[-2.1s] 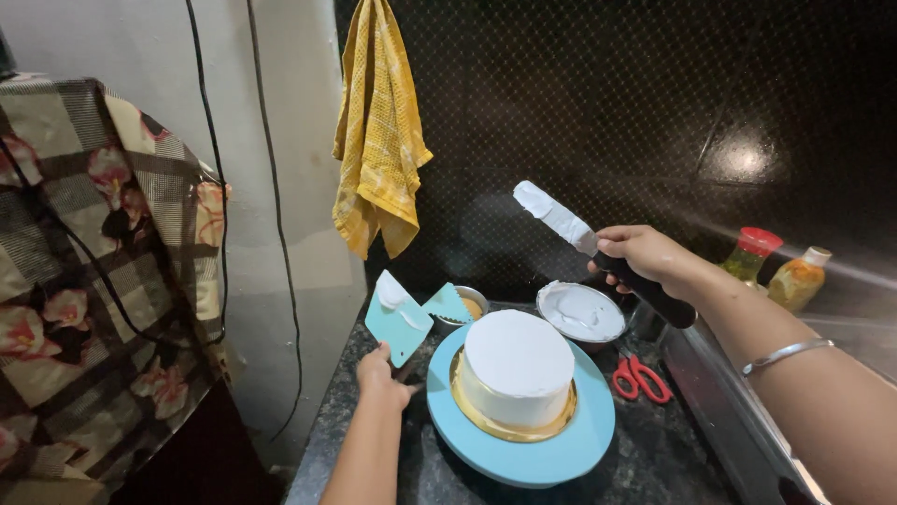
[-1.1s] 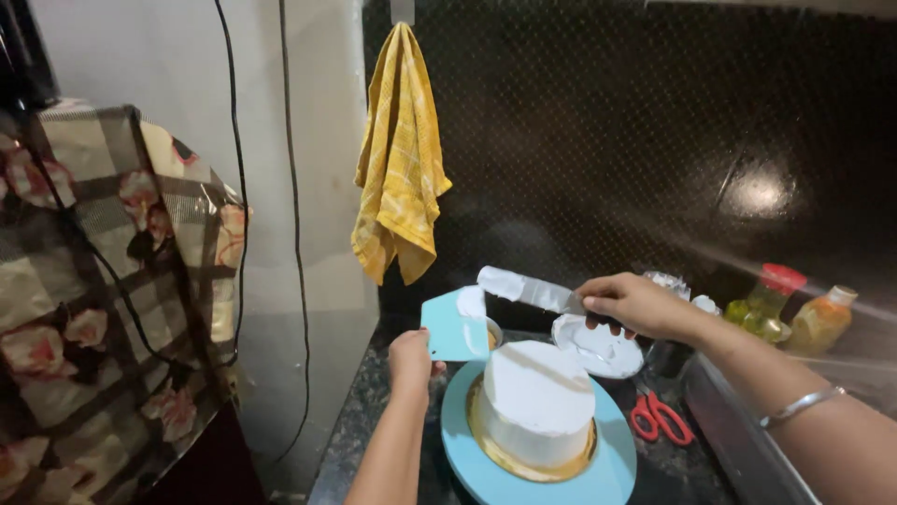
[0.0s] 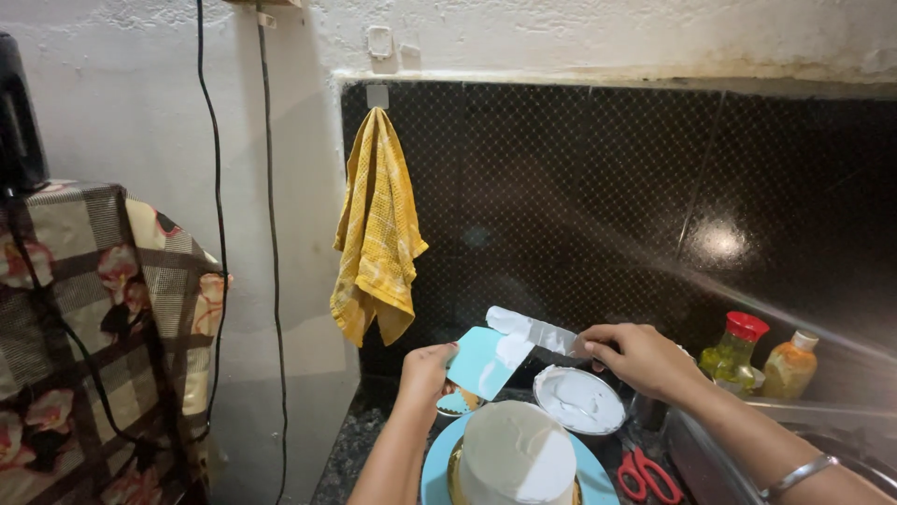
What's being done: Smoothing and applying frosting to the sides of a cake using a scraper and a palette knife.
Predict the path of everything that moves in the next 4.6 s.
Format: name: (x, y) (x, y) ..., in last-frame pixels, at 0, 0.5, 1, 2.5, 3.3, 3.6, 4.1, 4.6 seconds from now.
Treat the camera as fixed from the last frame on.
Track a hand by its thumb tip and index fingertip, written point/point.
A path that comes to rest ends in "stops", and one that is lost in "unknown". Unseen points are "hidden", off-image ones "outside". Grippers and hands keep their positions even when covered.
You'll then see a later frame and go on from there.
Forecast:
black-handled palette knife: (580, 346) (570, 357) (566, 382) (592, 443) (478, 447) (465, 457) (464, 448) (462, 443)
light blue rectangular scraper: (488, 361) (472, 352) (479, 368) (406, 385) (413, 455) (415, 451) (424, 436) (425, 441)
blue cake turntable: (519, 478) (519, 478) (519, 478) (519, 478) outside outside outside outside
white frosted cake on gold board: (516, 457) (516, 457) (516, 457) (516, 457) outside stops
left hand: (453, 345)/(465, 351) (440, 336)/(448, 345) (441, 356)/(451, 369) (385, 404)/(390, 406) (395, 481)/(409, 479) (401, 477)/(417, 474) (408, 467)/(423, 466) (410, 470)/(423, 467)
right hand: (591, 346)/(581, 341) (580, 358)/(569, 346) (583, 398)/(565, 377) (609, 434)/(587, 437) (481, 452)/(484, 437) (477, 473)/(494, 459) (482, 474)/(493, 455) (477, 469)/(491, 450)

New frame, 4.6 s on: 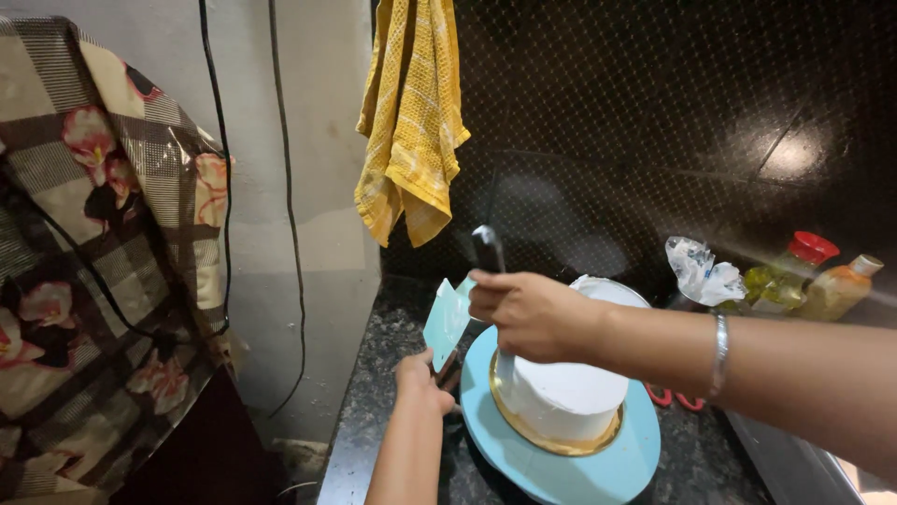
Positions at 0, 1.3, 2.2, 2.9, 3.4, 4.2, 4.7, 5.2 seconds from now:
black-handled palette knife: (502, 323) (525, 317) (611, 226) (642, 279) (638, 278) (627, 281) (605, 347) (647, 319)
light blue rectangular scraper: (446, 323) (444, 318) (427, 276) (466, 234) (511, 268) (518, 270) (504, 249) (480, 236)
blue cake turntable: (559, 431) (549, 422) (562, 364) stops
white frosted cake on gold board: (562, 393) (558, 391) (572, 346) stops
left hand: (430, 348)/(443, 346) (427, 342)/(445, 344) (407, 304)/(422, 302) (437, 259)/(447, 256) (470, 241)/(475, 253) (482, 238)/(490, 256) (469, 230)/(477, 252) (449, 246)/(464, 255)
right hand: (518, 347)/(531, 331) (536, 349)/(551, 330) (649, 250)/(602, 236) (681, 315)/(641, 286) (658, 289)/(641, 265) (639, 288)/(629, 261) (634, 351)/(613, 331) (671, 318)/(650, 311)

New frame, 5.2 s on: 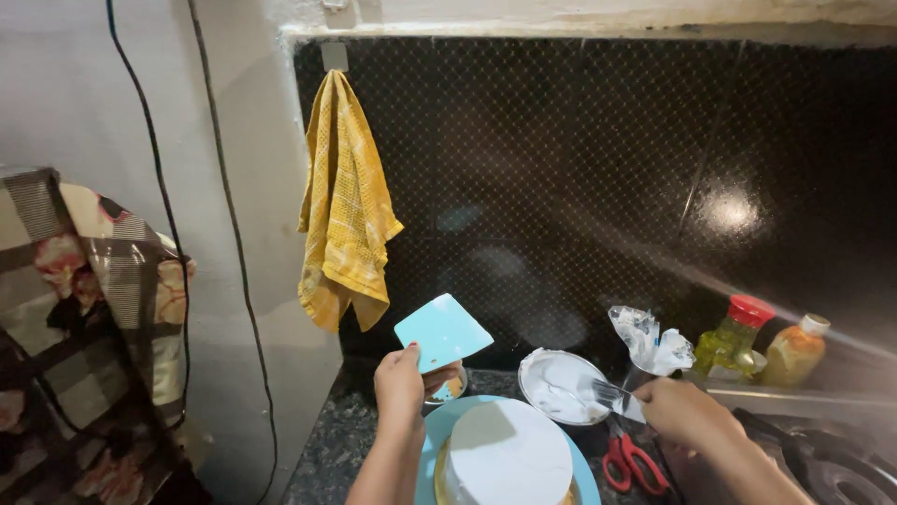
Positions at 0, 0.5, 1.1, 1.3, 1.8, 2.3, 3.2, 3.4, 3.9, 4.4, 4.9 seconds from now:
black-handled palette knife: (626, 404) (612, 391) (619, 416) (621, 413) (641, 407) (624, 408) (625, 407) (631, 424) (634, 457) (608, 439) (606, 438)
light blue rectangular scraper: (443, 332) (449, 320) (440, 338) (440, 346) (438, 360) (427, 365) (429, 379) (431, 370) (431, 383) (438, 373) (431, 383)
blue cake turntable: (506, 476) (506, 476) (506, 476) (506, 476) (506, 476) (506, 476) (506, 476) (506, 476) (506, 476) (525, 480) (525, 479)
white frosted cake on gold board: (507, 456) (507, 456) (507, 456) (507, 456) (507, 456) (507, 456) (507, 456) (507, 456) (507, 456) (533, 433) (528, 429)
left hand: (412, 345)/(429, 352) (416, 333)/(432, 339) (411, 353)/(425, 360) (411, 359)/(425, 364) (409, 377)/(421, 382) (397, 382)/(412, 389) (399, 395)/(410, 398) (404, 387)/(414, 391) (410, 399)/(423, 400) (417, 393)/(431, 391) (413, 403)/(427, 400)
right hand: (648, 402)/(629, 394) (628, 383)/(638, 399) (626, 414)/(623, 429) (627, 416)/(620, 428) (652, 403)/(633, 401) (631, 409)/(629, 409) (637, 407)/(622, 407) (648, 412)/(632, 405) (653, 476)/(618, 447) (623, 453)/(588, 427) (615, 459)/(585, 428)

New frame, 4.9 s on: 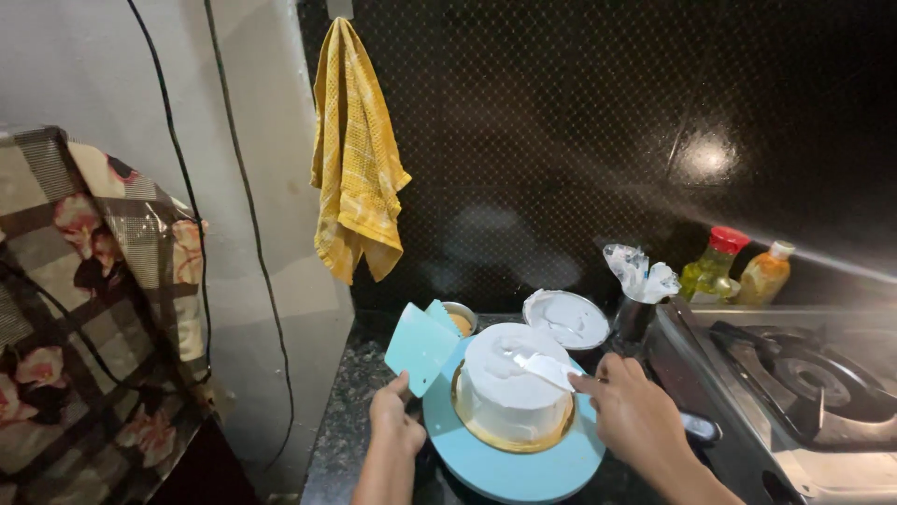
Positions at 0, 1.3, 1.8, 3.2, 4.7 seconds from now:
black-handled palette knife: (589, 387) (569, 399) (566, 406) (587, 399) (570, 334)
light blue rectangular scraper: (419, 348) (395, 368) (392, 372) (409, 391) (452, 313)
blue cake turntable: (513, 429) (516, 422) (514, 425) (518, 425) (518, 402)
left hand: (403, 368)/(416, 364) (385, 398)/(398, 395) (383, 403)/(397, 399) (398, 419)/(420, 415) (444, 326)/(444, 330)
right hand: (597, 405)/(569, 379) (585, 429)/(559, 398) (584, 431)/(556, 403) (598, 430)/(571, 398) (587, 341)/(576, 336)

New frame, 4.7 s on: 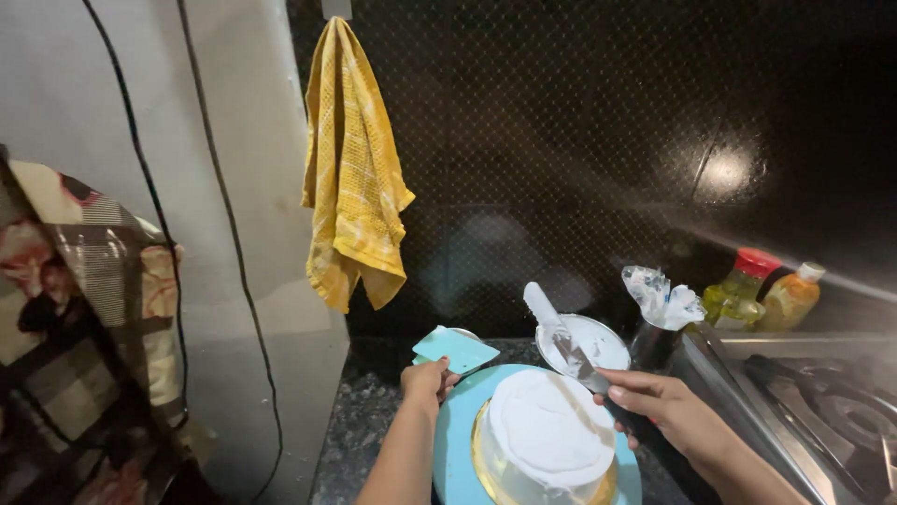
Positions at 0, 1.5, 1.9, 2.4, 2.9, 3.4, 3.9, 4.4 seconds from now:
black-handled palette knife: (591, 377) (642, 444) (635, 452) (633, 452) (633, 455) (636, 462) (634, 456) (632, 455)
white frosted cake on gold board: (548, 438) (553, 419) (551, 419) (544, 417) (547, 426) (561, 427) (553, 417) (544, 424)
left hand: (446, 359)/(446, 364) (452, 427)/(456, 452) (456, 434)/(464, 460) (483, 454)/(495, 501) (493, 468)/outside (469, 447)/(483, 479) (502, 473)/(505, 500) (544, 504)/outside
right hand: (613, 387)/(597, 378) (666, 466)/(642, 442) (658, 475)/(635, 453) (657, 476)/(630, 452) stops

